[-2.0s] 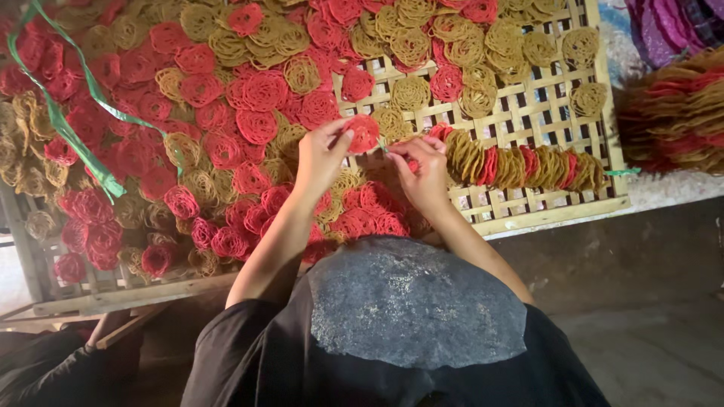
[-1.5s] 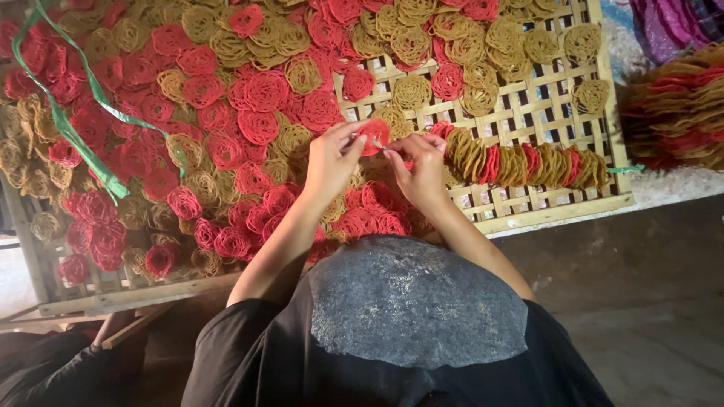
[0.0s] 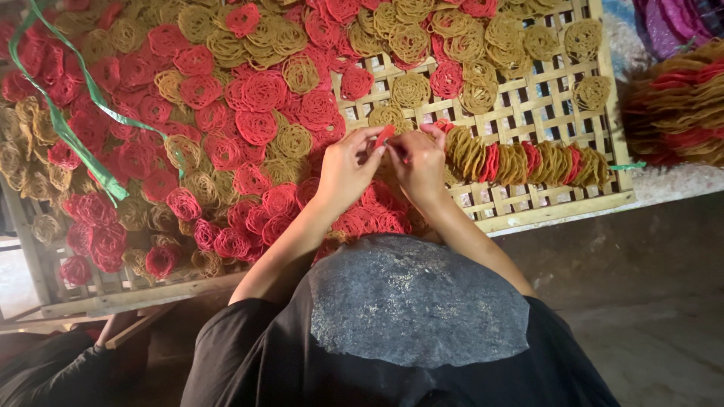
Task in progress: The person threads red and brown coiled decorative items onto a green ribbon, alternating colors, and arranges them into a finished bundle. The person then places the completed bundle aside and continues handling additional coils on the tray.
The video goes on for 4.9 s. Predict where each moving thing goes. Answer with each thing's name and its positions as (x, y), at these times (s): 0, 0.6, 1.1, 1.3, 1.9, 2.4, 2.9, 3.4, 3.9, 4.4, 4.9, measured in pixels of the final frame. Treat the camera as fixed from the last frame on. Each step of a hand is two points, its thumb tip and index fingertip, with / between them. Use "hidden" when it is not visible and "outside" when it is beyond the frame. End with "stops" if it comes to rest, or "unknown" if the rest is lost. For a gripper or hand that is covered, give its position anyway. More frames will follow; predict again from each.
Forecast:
red coil: (384, 137) (390, 140) (396, 148) (398, 148) (377, 129) (376, 127) (375, 129) (374, 128) (379, 129) (383, 131) (387, 132)
left hand: (382, 150)/(385, 127) (381, 148)/(386, 133) (386, 150)/(387, 143) (387, 148)/(388, 142) (367, 138)/(374, 127) (367, 136)/(373, 126) (365, 136)/(370, 123) (365, 136)/(369, 124) (370, 139)/(372, 128) (374, 143)/(374, 128) (381, 146)/(383, 131)
right hand: (389, 145)/(392, 144) (392, 144)/(396, 120) (404, 147)/(402, 128) (406, 146)/(407, 130) (397, 142)/(402, 138) (392, 152)/(397, 150) (396, 146)/(401, 144) stops

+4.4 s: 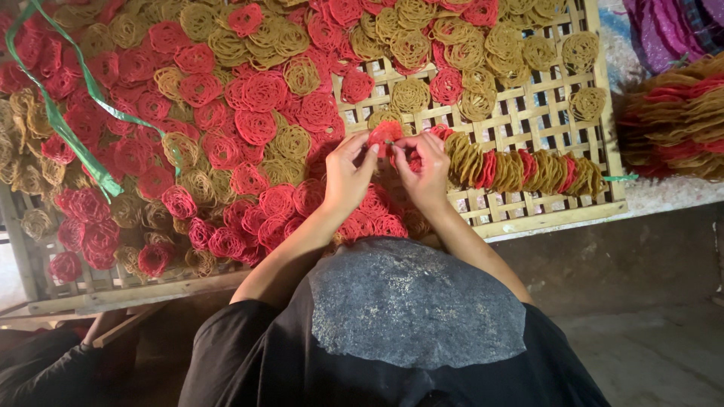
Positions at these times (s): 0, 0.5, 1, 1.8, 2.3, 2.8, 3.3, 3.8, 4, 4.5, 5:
string of red and brown coils on green ribbon: (507, 171) (507, 171) (507, 171) (501, 169) (504, 183) (501, 176) (498, 167) (496, 165) (494, 163) (495, 166) (501, 163)
red coil: (385, 136) (388, 137) (390, 148) (397, 162) hidden hidden hidden hidden hidden hidden hidden
red coil: (256, 125) (256, 125) (256, 125) (256, 125) (276, 133) (297, 140) (309, 154) (362, 143) (369, 143) (370, 146) (375, 145)
left hand: (376, 147)/(376, 133) (381, 151)/(384, 136) (383, 150)/(387, 138) (392, 147)/(392, 141) (273, 142)/(253, 112) (296, 148)/(288, 143) (308, 153)/(300, 141) (359, 145)/(356, 133) (360, 142)/(358, 130) (364, 149)/(363, 135) (370, 149)/(366, 132)
right hand: (395, 148)/(400, 147) (392, 150)/(397, 149) (392, 153)/(399, 150) (402, 152)/(399, 149) (409, 151)/(409, 151) (410, 149)/(413, 147) (408, 138)/(411, 139) (401, 145)/(400, 143) (387, 145)/(389, 144) (386, 151)/(387, 146) (389, 151)/(390, 145)

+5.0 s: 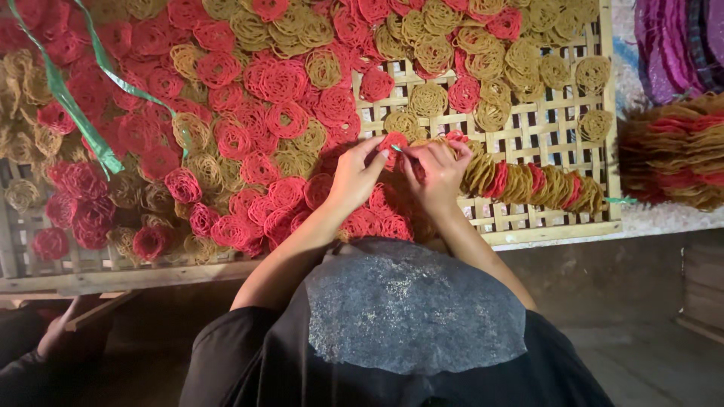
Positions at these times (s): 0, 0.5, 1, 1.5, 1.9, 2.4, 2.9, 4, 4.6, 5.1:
string of red and brown coils on green ribbon: (517, 183) (518, 182) (518, 181) (519, 182) (518, 182) (516, 184) (512, 184) (502, 173) stops
red coil: (393, 150) (397, 148) (399, 147) (402, 155) (403, 156) (412, 156) (414, 159) (404, 149) stops
left hand: (386, 153)/(383, 136) (391, 159)/(391, 138) (391, 157)/(392, 139) (385, 156)/(393, 141) (394, 156)/(401, 147) (402, 158)/(403, 153) (397, 154)/(396, 151) (379, 138)/(392, 139) stops
right hand: (405, 158)/(407, 152) (405, 158)/(405, 151) (406, 156)/(407, 151) (410, 159)/(408, 154) (418, 160)/(412, 154) (414, 159)/(417, 158) (425, 157)/(443, 144) (444, 197)/(463, 168) (436, 199)/(431, 175) (438, 200)/(440, 168)

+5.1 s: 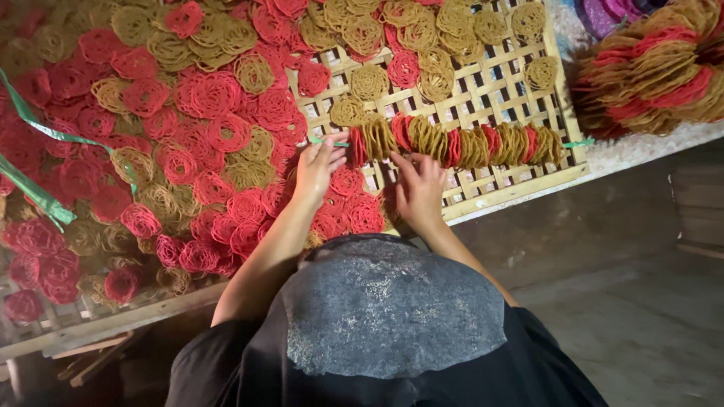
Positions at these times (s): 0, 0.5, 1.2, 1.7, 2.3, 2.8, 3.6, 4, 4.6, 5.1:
string of red and brown coils on green ribbon: (454, 147) (452, 148) (452, 151) (454, 151) (456, 146) (460, 148) (409, 142) (418, 151) (427, 160) (422, 163)
left hand: (328, 138)/(343, 135) (330, 141)/(346, 137) (331, 142)/(347, 139) (332, 143)/(348, 139) (327, 137)/(334, 126) (317, 131)/(323, 126) (262, 128)/(268, 124) (388, 113)/(401, 113) (427, 134)/(433, 135) (425, 141)/(429, 136)
right hand: (402, 185)/(396, 154) (397, 174)/(386, 146) (387, 182)/(372, 157) (387, 186)/(370, 159) (587, 144)/(576, 155) (583, 137)/(577, 134) (540, 124)/(532, 124) (484, 115)/(483, 109) (447, 119)/(448, 111) (446, 142)/(442, 138)

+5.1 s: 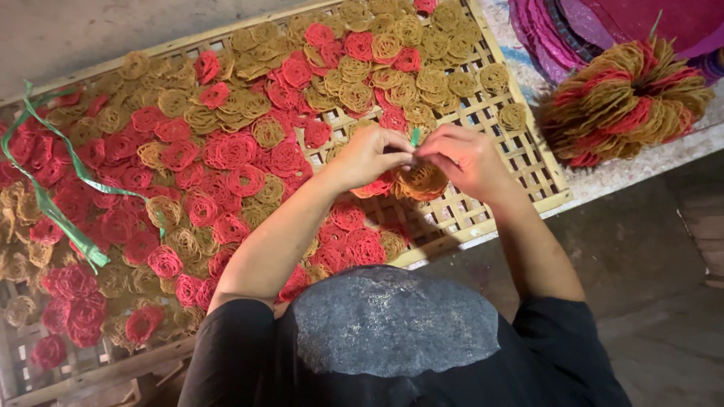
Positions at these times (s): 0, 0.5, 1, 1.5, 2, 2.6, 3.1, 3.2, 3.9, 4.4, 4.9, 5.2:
string of red and brown coils on green ribbon: (409, 179) (411, 165) (382, 181) (358, 176) (359, 175) (350, 172) (365, 176) (376, 182) (374, 183) (370, 185) (377, 188) (364, 188)
left hand: (410, 161)/(415, 157) (408, 159)/(416, 146) (384, 157)/(384, 152) (377, 152)/(383, 148) (368, 146)/(374, 144) (337, 144)/(342, 138) (344, 168)/(335, 155) (353, 168)/(333, 162) (343, 166)/(346, 167) (360, 168)/(365, 161) (377, 171)/(379, 166) (371, 167)/(378, 162)
right hand: (426, 157)/(422, 153) (430, 131)/(428, 133) (396, 158)/(400, 139) (382, 170)/(388, 143) (382, 165)/(366, 155) (374, 182)/(369, 179) (394, 174)/(386, 174) (413, 171)/(405, 169) (421, 175)/(412, 177) (393, 170)/(384, 164) (391, 153)/(387, 149) (385, 167)/(382, 159)

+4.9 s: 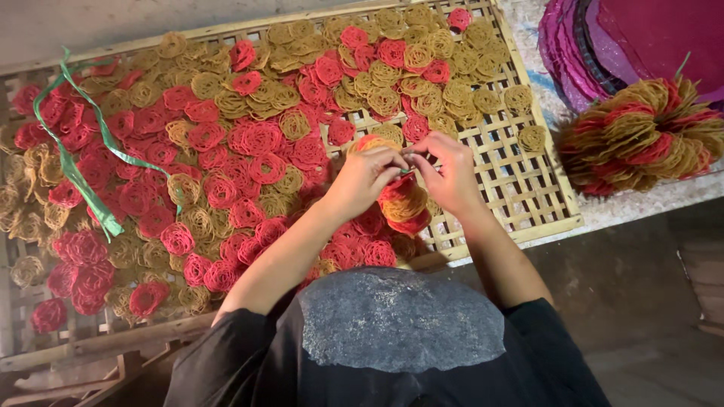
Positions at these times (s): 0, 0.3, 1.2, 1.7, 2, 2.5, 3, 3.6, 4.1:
string of red and brown coils on green ribbon: (396, 187) (383, 186) (378, 192) (376, 189) (376, 187) (379, 190) (385, 187) (377, 189) (368, 184)
left hand: (398, 170)/(400, 166) (392, 167)/(398, 162) (383, 174)/(391, 168) (388, 178)/(390, 166) (386, 165)/(392, 159) (386, 174)/(387, 169) (386, 169)/(389, 164) (344, 182)/(332, 179) (339, 162)/(374, 168)
right hand: (414, 154)/(411, 150) (407, 167)/(406, 158) (403, 177)/(395, 175) (396, 170)/(398, 165) (400, 163)/(404, 162) (399, 177)/(403, 170) (398, 179)/(401, 168) (417, 187)/(420, 185) (379, 192)/(378, 180)

